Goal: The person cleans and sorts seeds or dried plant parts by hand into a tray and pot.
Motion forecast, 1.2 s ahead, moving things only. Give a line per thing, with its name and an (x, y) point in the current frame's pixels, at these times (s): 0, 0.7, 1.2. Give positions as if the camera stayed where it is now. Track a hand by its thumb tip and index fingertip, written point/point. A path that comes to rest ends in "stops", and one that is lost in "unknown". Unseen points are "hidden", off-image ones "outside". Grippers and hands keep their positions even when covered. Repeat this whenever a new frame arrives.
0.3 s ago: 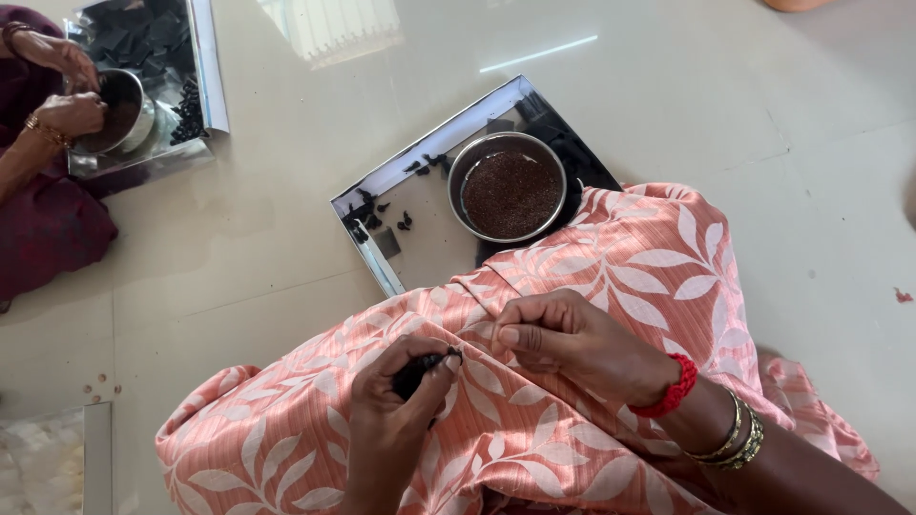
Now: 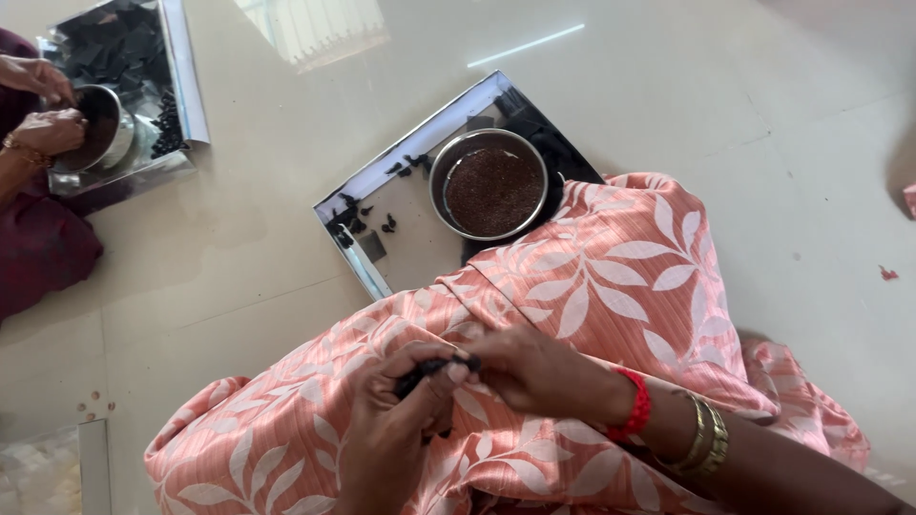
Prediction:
right hand: (464, 384)/(461, 380) (478, 387)/(463, 380) (473, 397)/(469, 400)

